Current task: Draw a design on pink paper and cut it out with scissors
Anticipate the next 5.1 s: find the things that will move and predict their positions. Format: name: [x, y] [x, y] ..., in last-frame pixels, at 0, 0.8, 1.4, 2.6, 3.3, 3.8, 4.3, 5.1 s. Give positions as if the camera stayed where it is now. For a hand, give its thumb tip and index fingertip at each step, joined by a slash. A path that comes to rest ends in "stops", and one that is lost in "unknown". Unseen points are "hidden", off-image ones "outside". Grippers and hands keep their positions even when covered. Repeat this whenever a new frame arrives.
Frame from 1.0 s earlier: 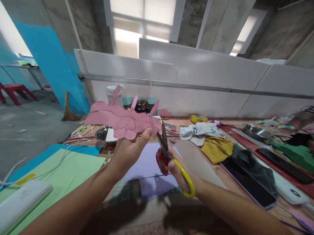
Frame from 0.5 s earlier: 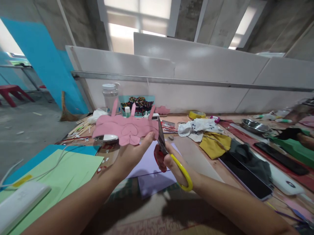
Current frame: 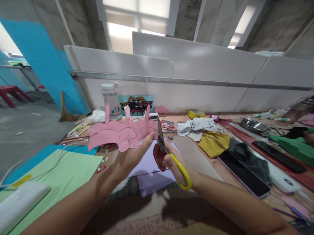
pink paper cutout with drawn flower design: [124, 133] [123, 132] [123, 132] [120, 124] [122, 116] [122, 115] [121, 118] [119, 122]
left hand: [150, 132]/[146, 132] [150, 134]/[146, 125] [150, 134]/[147, 129] [151, 131]/[148, 133] [147, 130]/[145, 138] [147, 130]/[148, 136] unknown

